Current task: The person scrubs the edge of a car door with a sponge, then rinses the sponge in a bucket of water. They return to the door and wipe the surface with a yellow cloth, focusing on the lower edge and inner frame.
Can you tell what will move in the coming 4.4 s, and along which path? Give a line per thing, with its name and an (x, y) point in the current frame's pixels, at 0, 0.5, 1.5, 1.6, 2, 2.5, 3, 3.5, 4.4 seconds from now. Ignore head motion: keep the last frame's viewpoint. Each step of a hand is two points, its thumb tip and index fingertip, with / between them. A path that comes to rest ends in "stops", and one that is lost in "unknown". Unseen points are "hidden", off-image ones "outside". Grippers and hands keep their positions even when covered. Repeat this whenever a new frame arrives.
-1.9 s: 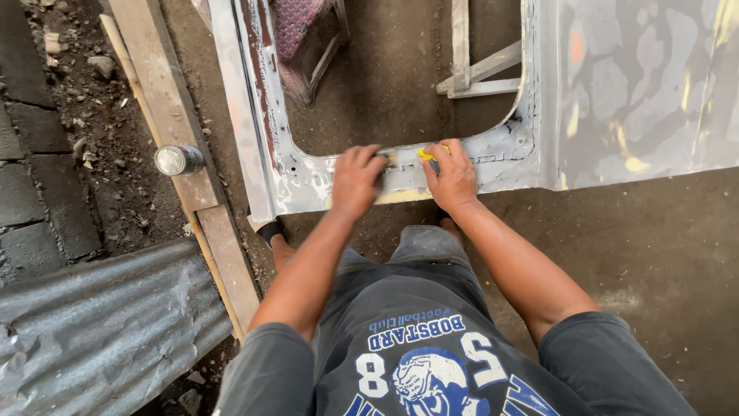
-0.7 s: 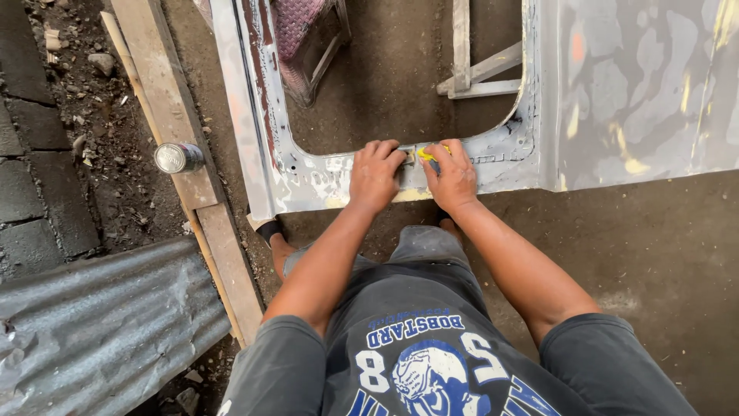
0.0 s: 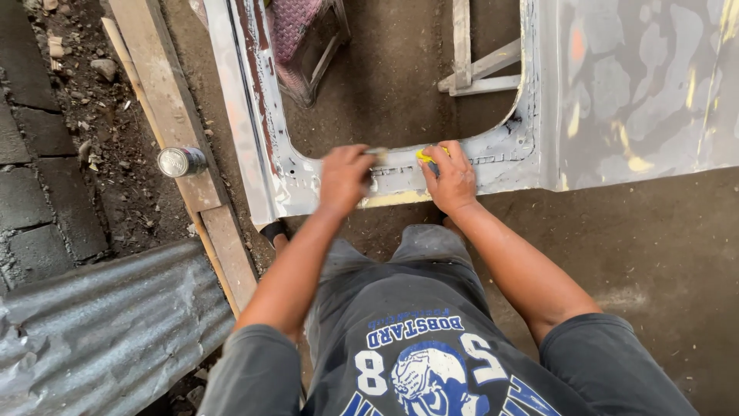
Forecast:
dark sanding block: (374, 159) (397, 161) (385, 158) (351, 162) (399, 158) (393, 161) (387, 159) (319, 162) (378, 180)
yellow cloth: (427, 158) (429, 157) (416, 167) (417, 169) (417, 170) (415, 170) (415, 169) (416, 168) (404, 196)
left hand: (367, 175)/(374, 160) (385, 175)/(396, 160) (373, 179)/(382, 159) (343, 179)/(350, 163) (388, 176)/(395, 160) (383, 179)/(391, 163) (374, 180)/(382, 160) (319, 171)/(318, 160) (369, 186)/(377, 173)
right hand: (421, 161)/(426, 152) (423, 162)/(428, 154) (417, 178)/(418, 166) (415, 175)/(419, 165) (415, 176)/(419, 164) (413, 176)/(416, 163) (413, 175)/(417, 163) (413, 172)/(416, 162) (379, 184)/(387, 163)

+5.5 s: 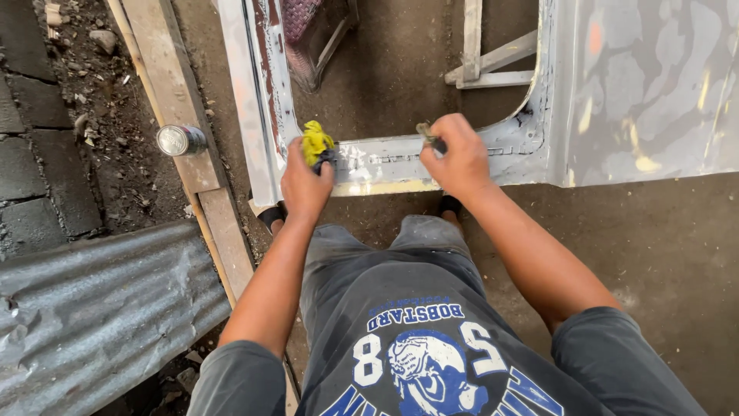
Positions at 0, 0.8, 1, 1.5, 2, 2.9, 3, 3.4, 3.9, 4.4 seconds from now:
dark sanding block: (431, 138) (368, 151) (431, 146) (408, 146) (393, 146) (412, 165) (391, 166) (444, 172) (369, 179) (351, 181)
yellow cloth: (318, 144) (318, 140) (318, 138) (323, 142) (344, 140) (318, 149) (311, 153) (301, 156) stops
left hand: (325, 161)/(300, 133) (319, 167)/(306, 140) (321, 169)/(316, 132) (330, 163)/(318, 134) (349, 161)/(344, 133) (322, 182)/(320, 158) (317, 180)/(313, 158) (308, 183)/(300, 163) stops
right hand: (428, 139)/(440, 134) (384, 162)/(365, 153) (442, 161)/(427, 148) (422, 158)/(401, 149) (403, 160)/(389, 150) (416, 178)/(409, 168) (398, 180)/(389, 169) (451, 185)/(441, 173) (392, 183)/(367, 182) (372, 193)/(352, 181)

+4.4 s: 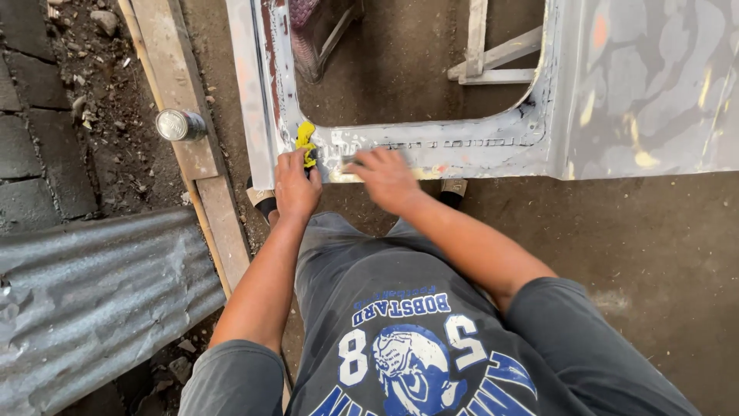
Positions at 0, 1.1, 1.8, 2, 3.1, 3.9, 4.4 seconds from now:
dark sanding block: (352, 166) (448, 157) (411, 168) (450, 142) (435, 166) (410, 160) (467, 157)
yellow cloth: (306, 141) (306, 144) (397, 149) (349, 139) (329, 150) stops
left hand: (313, 170)/(304, 149) (318, 166)/(307, 148) (396, 162)/(395, 145) (346, 161)/(341, 143) (323, 173)/(321, 157) (324, 168)/(315, 150) (327, 168)/(317, 151)
right hand: (373, 179)/(354, 166) (454, 173)/(451, 157) (420, 158)/(413, 153) (448, 160)/(444, 148) (444, 181)/(441, 169) (421, 175)/(411, 163) (474, 174)/(464, 161)

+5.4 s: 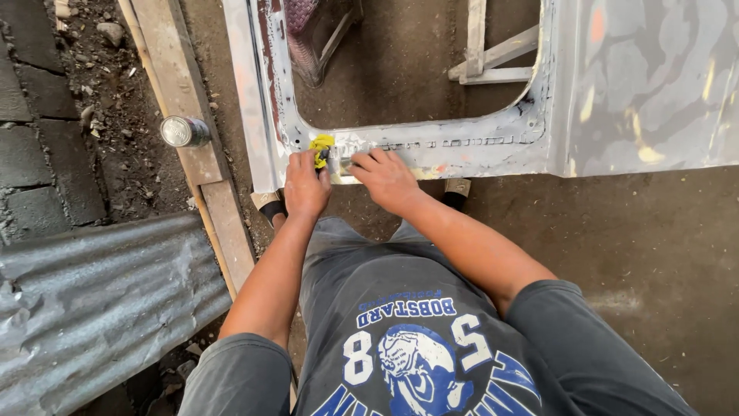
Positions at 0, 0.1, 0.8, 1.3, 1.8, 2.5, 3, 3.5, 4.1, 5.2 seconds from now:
dark sanding block: (350, 165) (366, 167) (366, 172) (361, 162) (441, 158) (422, 159) (462, 156) (491, 157) (463, 158) (381, 163)
yellow cloth: (322, 150) (323, 150) (324, 149) (323, 150) (322, 150) (323, 149) (326, 149) (414, 131) (374, 141) (327, 150)
left hand: (325, 171)/(314, 152) (326, 171)/(315, 153) (327, 171)/(316, 153) (326, 171)/(316, 153) (327, 171)/(316, 153) (327, 170)/(316, 153) (334, 172)/(323, 152) (425, 159)/(426, 146) (364, 165)/(368, 154) (337, 172)/(325, 155)
right hand: (376, 180)/(355, 169) (391, 176)/(369, 167) (390, 183)/(369, 176) (387, 175)/(364, 164) (458, 175)/(445, 160) (440, 175)/(423, 161) (473, 171)/(460, 157) (498, 175)/(495, 158) (472, 173)/(467, 163) (403, 173)/(383, 166)

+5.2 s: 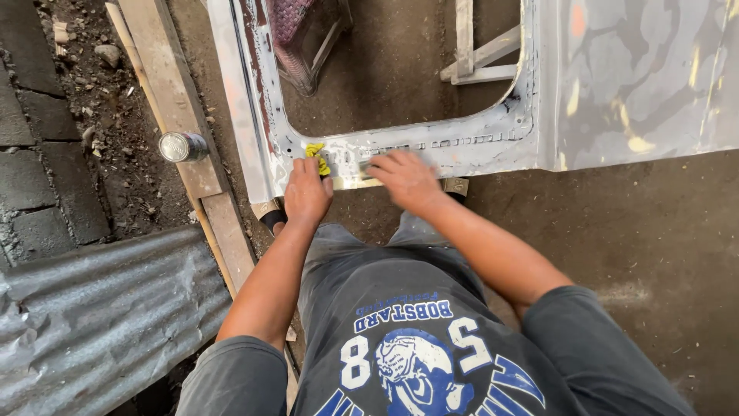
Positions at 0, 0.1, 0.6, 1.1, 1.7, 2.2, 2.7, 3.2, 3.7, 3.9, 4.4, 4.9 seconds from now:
dark sanding block: (369, 168) (416, 160) (351, 168) (391, 167) (435, 157) (428, 169) (361, 185) (355, 185) (435, 171) (351, 184) (424, 166) (444, 158)
right hand: (392, 177)/(372, 170) (436, 170)/(415, 163) (374, 181)/(355, 170) (412, 179)/(394, 169) (449, 171)/(436, 160) (448, 181)/(430, 171) (383, 195)/(366, 187) (377, 196)/(358, 188) (450, 185)/(436, 174) (371, 195)/(353, 187) (439, 177)/(427, 168) (463, 173)/(448, 162)

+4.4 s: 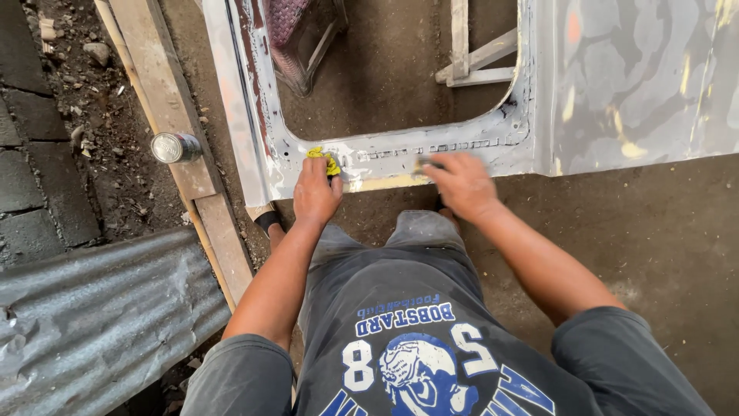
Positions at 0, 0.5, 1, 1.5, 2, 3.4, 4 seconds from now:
dark sanding block: (424, 168) (444, 159) (356, 171) (459, 158) (450, 162) (396, 138) (406, 135)
yellow cloth: (324, 159) (325, 158) (325, 157) (375, 159) (418, 145) (316, 154) (314, 154)
left hand: (336, 177)/(326, 162) (338, 175)/(327, 160) (337, 176)/(326, 161) (388, 182)/(384, 165) (408, 169)/(411, 161) (324, 175)/(311, 159) (323, 175)/(310, 160)
right hand: (438, 178)/(426, 169) (462, 175)/(447, 164) (377, 185)/(359, 174) (468, 173)/(463, 162) (460, 178)/(453, 167) (411, 152)/(394, 145) (420, 151)/(405, 142)

